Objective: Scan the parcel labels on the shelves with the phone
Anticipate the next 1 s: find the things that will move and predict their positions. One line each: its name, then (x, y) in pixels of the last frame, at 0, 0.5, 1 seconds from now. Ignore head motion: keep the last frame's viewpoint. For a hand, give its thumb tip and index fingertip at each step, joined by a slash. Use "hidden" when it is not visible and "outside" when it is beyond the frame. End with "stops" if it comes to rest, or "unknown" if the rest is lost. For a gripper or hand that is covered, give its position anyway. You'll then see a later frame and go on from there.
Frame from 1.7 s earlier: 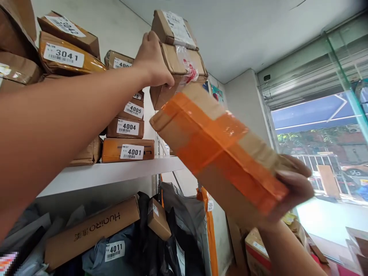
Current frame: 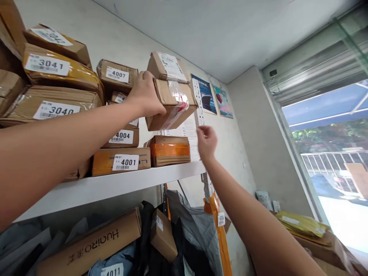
stack of two cardboard boxes with red-printed tape and white label: (171, 92) (176, 109) (170, 112)
left hand: (169, 114)/(159, 78) (167, 134)/(166, 108) (168, 138)/(157, 108)
right hand: (199, 130)/(197, 129) (198, 122)/(188, 125) (179, 124)/(173, 123)

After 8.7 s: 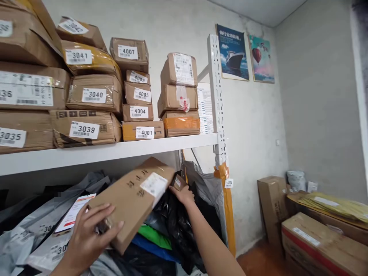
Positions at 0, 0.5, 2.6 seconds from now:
long Huairo cardboard box: (132, 201) (127, 193) (127, 193)
left hand: (106, 221)/(121, 214) (134, 214)/(133, 191) unknown
right hand: (177, 188)/(182, 186) (195, 206)/(189, 188) unknown

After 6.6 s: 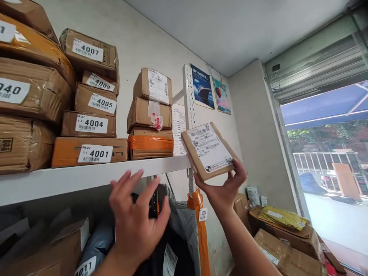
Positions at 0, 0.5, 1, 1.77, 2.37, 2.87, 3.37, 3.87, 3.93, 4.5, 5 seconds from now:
small brown box with large shipping label: (209, 151) (201, 138) (202, 141) (194, 138) (183, 142) (187, 141) (189, 138) (182, 142) (182, 143) (180, 144) (182, 142)
left hand: (157, 198)/(155, 178) (179, 146)/(179, 124) (177, 147)/(180, 119) (171, 151)/(177, 119) (160, 138)/(141, 112) (170, 150)/(171, 133) (170, 152)/(172, 131) (162, 131)/(160, 124) (152, 132)/(147, 124) (146, 139)/(135, 135) (146, 141)/(136, 136)
right hand: (197, 171)/(233, 156) (209, 155)/(214, 126) (209, 154)/(210, 123) (199, 157)/(183, 125) (190, 157)/(177, 122) (192, 155)/(181, 123) (193, 153)/(180, 121) (168, 134)/(172, 132) (164, 134)/(172, 135) (159, 146)/(167, 137) (160, 132)/(166, 125)

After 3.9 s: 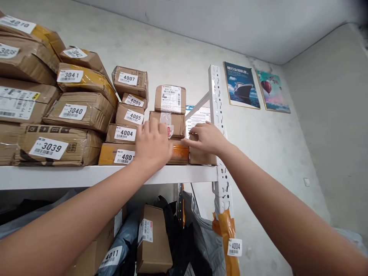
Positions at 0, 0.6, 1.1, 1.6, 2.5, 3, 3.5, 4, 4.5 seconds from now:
flat brown box with side label: (154, 238) (154, 238) (154, 238) (154, 238) (152, 231) (281, 180) (213, 126) (216, 118) (217, 113)
left hand: (168, 140)/(165, 132) (163, 146)/(155, 141) (163, 148)/(155, 143) (155, 231)/(158, 224) outside unknown
right hand: (181, 141)/(192, 142) (178, 153)/(187, 144) (178, 139)/(186, 131) (193, 138)/(195, 139) (136, 261)/(157, 229) (285, 227)/(310, 186) (211, 147)/(223, 128) (218, 117)/(233, 123) (205, 113)/(236, 119)

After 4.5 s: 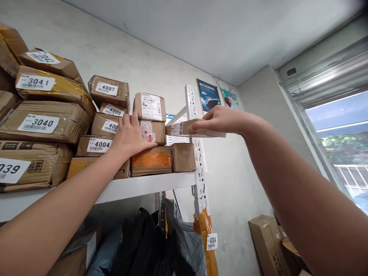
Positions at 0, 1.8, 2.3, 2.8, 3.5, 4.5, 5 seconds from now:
flat brown box with side label: (193, 128) (176, 137) hidden hidden hidden hidden hidden
white 4004 label sticker: (212, 242) hidden (200, 260) outside hidden hidden hidden

